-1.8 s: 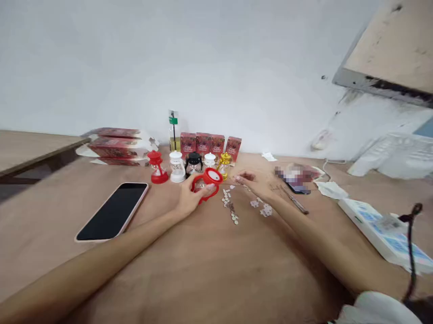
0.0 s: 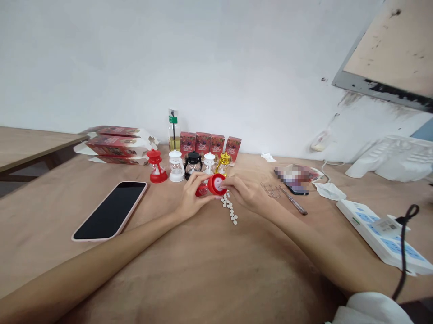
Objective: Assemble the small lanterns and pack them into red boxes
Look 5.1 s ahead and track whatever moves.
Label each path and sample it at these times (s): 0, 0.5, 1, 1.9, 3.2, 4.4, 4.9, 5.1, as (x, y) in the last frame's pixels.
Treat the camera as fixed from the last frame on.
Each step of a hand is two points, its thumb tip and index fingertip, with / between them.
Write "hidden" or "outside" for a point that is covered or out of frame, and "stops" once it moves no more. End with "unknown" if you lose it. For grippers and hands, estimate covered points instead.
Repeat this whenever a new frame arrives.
red lantern with loop frame: (212, 185) (212, 186) (213, 186) (214, 188) (215, 193) (203, 183) stops
small white battery cover: (221, 184) (220, 183) (220, 184) (221, 187) (224, 192) (204, 182) (205, 183) (202, 181)
thin wire lantern handle: hidden hidden hidden hidden hidden (239, 185) (251, 177) (253, 177)
left hand: (221, 197)/(213, 177) (221, 197)/(214, 178) (220, 197)/(214, 178) (221, 199)/(217, 180) (220, 202)/(220, 184) (214, 187)/(204, 176) (213, 187)/(206, 177) (212, 186)/(203, 175)
right hand: (230, 185)/(221, 188) (226, 185)/(222, 186) (229, 186)/(219, 189) (225, 187)/(225, 187) (222, 195)/(226, 196) (244, 187)/(247, 192) (257, 169)/(256, 168) (257, 165)/(257, 165)

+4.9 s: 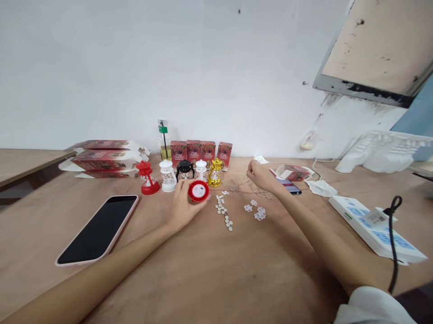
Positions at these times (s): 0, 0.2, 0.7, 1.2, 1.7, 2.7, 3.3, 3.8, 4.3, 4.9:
small white battery cover: (199, 191) (196, 189) (192, 188) (191, 187) (189, 187) hidden hidden hidden hidden hidden
thin wire lantern handle: (246, 181) (247, 180) (244, 181) (238, 183) (234, 184) (205, 215) (209, 201) (209, 196) stops
left hand: (208, 195)/(200, 184) (206, 193)/(196, 183) (204, 190)/(193, 184) (202, 189)/(192, 185) (201, 186)/(193, 184) (190, 183)/(186, 186) (181, 187)/(178, 189) (183, 188)/(181, 189) stops
right hand: (250, 172)/(249, 172) (250, 168)/(249, 168) (247, 167)/(247, 169) (243, 174)/(243, 175) (237, 177)/(238, 179) (199, 234)/(202, 215) (203, 209)/(210, 189) (207, 207)/(212, 188) (206, 209)/(208, 188) (208, 209)/(208, 191)

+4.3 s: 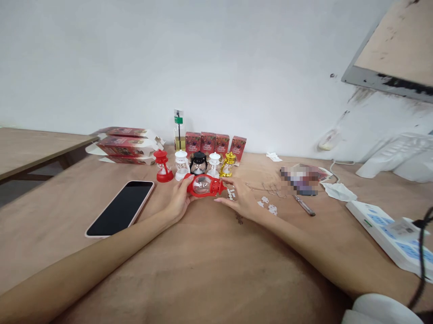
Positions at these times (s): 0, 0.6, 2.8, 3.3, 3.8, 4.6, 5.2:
red lantern with loop frame: (204, 186) (204, 185) (213, 186) (220, 181) stops
red printed lantern box: (125, 131) (125, 131) (125, 131) (129, 138) (180, 199) (187, 204) (178, 203)
left hand: (195, 176)/(197, 177) (193, 176)/(196, 177) (144, 140)/(139, 131) (144, 140)/(129, 127) (189, 210)/(193, 205) (198, 227)/(201, 220) (199, 232)/(205, 228)
right hand: (217, 200)/(220, 180) (218, 200)/(219, 183) (205, 185)/(207, 170) (219, 179)/(215, 158) (211, 212)/(204, 200) (215, 213)/(210, 209) (214, 219)/(204, 222)

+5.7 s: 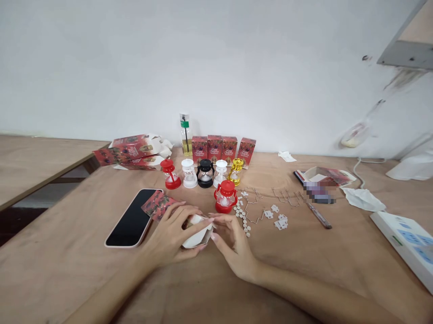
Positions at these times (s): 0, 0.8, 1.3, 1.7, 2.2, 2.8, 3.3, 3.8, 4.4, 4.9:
red lantern with loop frame: (226, 196) (226, 196) (226, 196) (226, 196) (226, 196) (226, 196) (226, 196) (226, 196) (274, 137) (204, 191)
red printed lantern box: (181, 219) (185, 224) (186, 223) (188, 224) (191, 228) (203, 258) (190, 226) (202, 210) (201, 207) (202, 215)
left hand: (202, 238)/(211, 222) (201, 241)/(204, 229) (210, 261)/(209, 235) (212, 258)/(210, 239) (217, 266)/(213, 233) (190, 313)/(199, 304) (190, 243)/(190, 214) (201, 226)/(181, 203) (202, 225)/(187, 197) (203, 227)/(188, 199)
right hand: (213, 236)/(215, 223) (210, 249)/(214, 232) (205, 248)/(211, 226) (208, 246)/(211, 226) (206, 254)/(209, 226) (213, 242)/(206, 213) (194, 262)/(193, 224) (222, 221)/(220, 193) (267, 154)/(292, 100) (204, 205)/(199, 173)

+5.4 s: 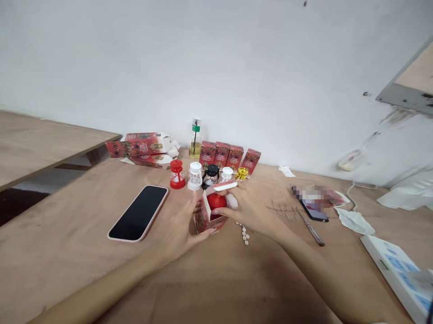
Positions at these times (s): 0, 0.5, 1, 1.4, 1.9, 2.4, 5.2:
gold lantern: (242, 174) (242, 174) (242, 174) (242, 174) (242, 174) (242, 174) (213, 227)
red printed lantern box: (214, 212) (220, 215) (219, 215) (249, 191) (265, 168) (258, 163) (259, 164)
left hand: (210, 227)/(204, 191) (214, 227)/(223, 197) (217, 226)/(212, 183) (202, 238)/(209, 204) (201, 235)/(208, 204) (201, 234)/(208, 204) (225, 232)/(223, 212)
right hand: (215, 209)/(217, 198) (225, 198)/(224, 176) (226, 214)/(210, 206) (254, 200)/(251, 167) (267, 167)/(270, 151) (263, 156)/(265, 147) (224, 214)/(211, 213)

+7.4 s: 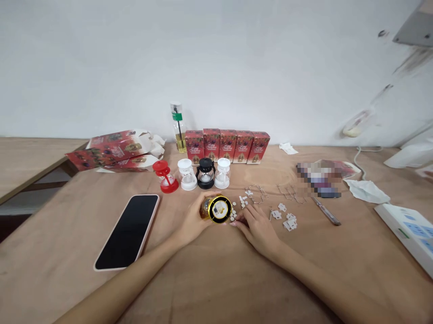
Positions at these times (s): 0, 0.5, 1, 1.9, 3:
silver button battery: (231, 221) (240, 221) (220, 215) (218, 208) (219, 205)
right hand: (234, 222)/(238, 222) (245, 219)/(241, 222) (225, 212)/(222, 211) (233, 220)/(233, 218) (229, 224)/(228, 213)

